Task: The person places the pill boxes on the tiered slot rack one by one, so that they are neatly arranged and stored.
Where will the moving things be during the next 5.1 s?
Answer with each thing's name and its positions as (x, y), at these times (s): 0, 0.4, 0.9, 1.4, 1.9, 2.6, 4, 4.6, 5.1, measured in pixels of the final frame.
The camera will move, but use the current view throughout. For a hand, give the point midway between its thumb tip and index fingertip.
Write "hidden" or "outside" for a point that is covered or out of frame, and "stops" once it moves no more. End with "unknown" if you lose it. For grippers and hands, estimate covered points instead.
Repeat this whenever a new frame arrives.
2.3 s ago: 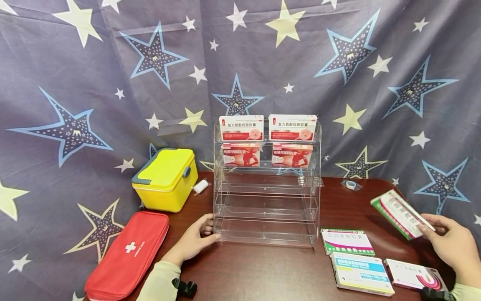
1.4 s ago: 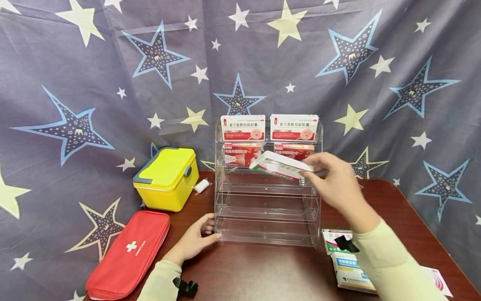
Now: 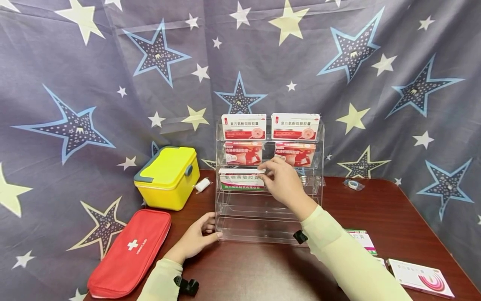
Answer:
white, green and magenta pill box: (362, 241) (362, 241) (362, 241) (362, 241) (362, 241) (362, 241) (358, 236) (373, 185) (304, 160)
right hand: (254, 173) (254, 173) (255, 173) (292, 179) (360, 209) (357, 237) (363, 230) (390, 190) (323, 159)

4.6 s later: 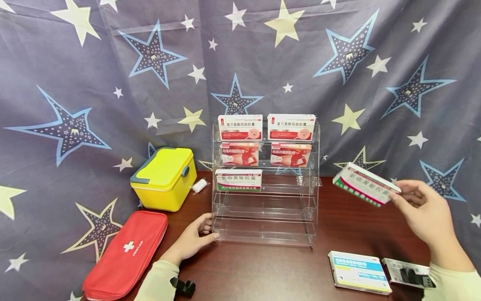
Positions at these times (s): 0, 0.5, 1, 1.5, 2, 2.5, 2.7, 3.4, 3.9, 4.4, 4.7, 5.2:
white, green and magenta pill box: (366, 185) (299, 161) (286, 175) (285, 178) stops
white pill box with red arcs: (408, 273) (408, 273) (408, 273) (408, 273) (408, 273) (408, 273) (408, 273) (408, 273) (414, 277) (414, 272) (410, 262) (357, 207)
right hand: (385, 190) (319, 159) (301, 168) (300, 173) (302, 174) (302, 174) (304, 174) (394, 249) (407, 270) (409, 264) (409, 255) (368, 206)

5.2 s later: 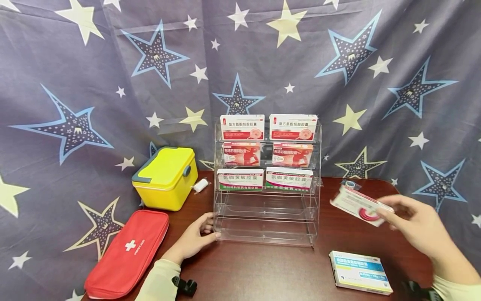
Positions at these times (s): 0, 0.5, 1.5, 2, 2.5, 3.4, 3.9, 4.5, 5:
white pill box with red arcs: (362, 206) (280, 188) (248, 200) (243, 202) (240, 206) stops
right hand: (370, 207) (291, 189) (258, 197) (253, 200) (250, 203) (263, 202) (325, 226) (364, 257) (366, 263)

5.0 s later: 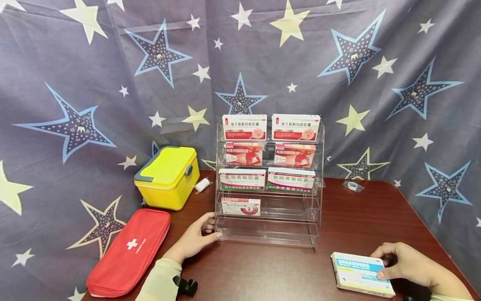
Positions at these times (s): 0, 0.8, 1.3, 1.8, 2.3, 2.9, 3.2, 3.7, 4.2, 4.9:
blue and white pill box: (363, 274) (361, 261) (360, 245) (362, 200) (308, 181) (296, 189) (294, 193) (291, 200) (290, 204) (291, 206)
right hand: (368, 265) (370, 249) (373, 238) (377, 202) (328, 181) (312, 186) (308, 189) (303, 196) (302, 199) (303, 201)

